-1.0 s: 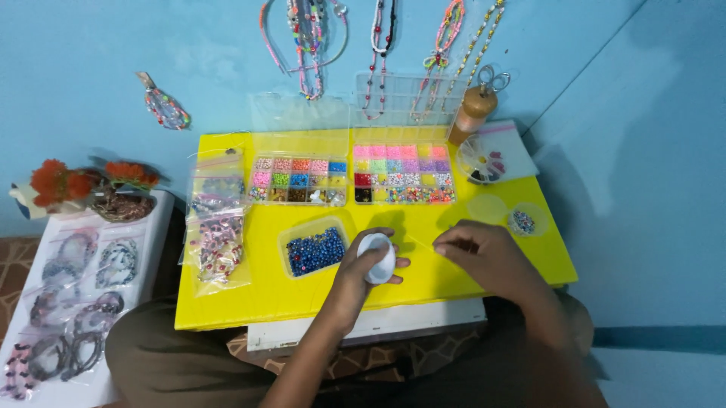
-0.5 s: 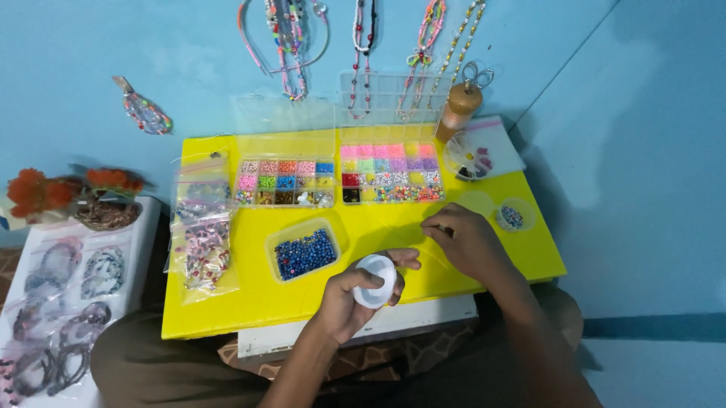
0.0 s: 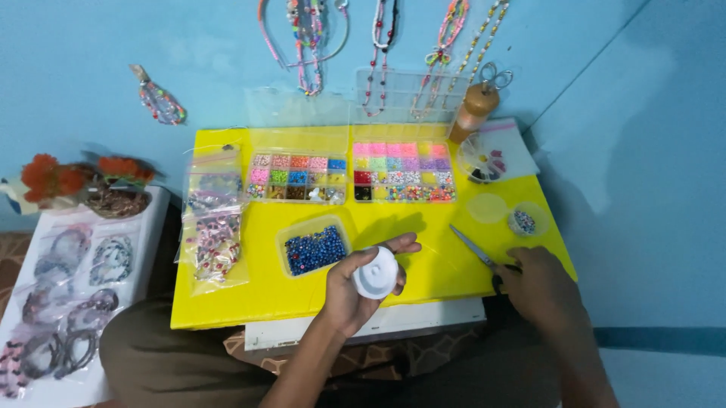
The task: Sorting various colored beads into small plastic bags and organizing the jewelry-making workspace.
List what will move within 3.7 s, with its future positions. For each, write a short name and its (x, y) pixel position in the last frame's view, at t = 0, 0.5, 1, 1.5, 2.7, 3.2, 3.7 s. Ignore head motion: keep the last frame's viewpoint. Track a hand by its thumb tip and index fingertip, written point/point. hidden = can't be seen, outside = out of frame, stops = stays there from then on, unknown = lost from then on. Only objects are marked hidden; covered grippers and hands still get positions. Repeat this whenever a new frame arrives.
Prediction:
black-handled scissors: (485, 260) (487, 261) (489, 297) (420, 336) (417, 331) (414, 327) (502, 261)
left hand: (372, 251)/(411, 238) (366, 248)/(410, 239) (371, 241)/(412, 242) (374, 244)/(418, 242) (378, 249)/(422, 245) (381, 250)/(425, 247) (366, 248)/(411, 244)
right hand: (495, 271)/(504, 262) (500, 291)/(501, 273) (499, 317)/(481, 297) (441, 368)/(416, 346) (431, 351)/(410, 340) (433, 356)/(408, 339) (505, 293)/(511, 264)

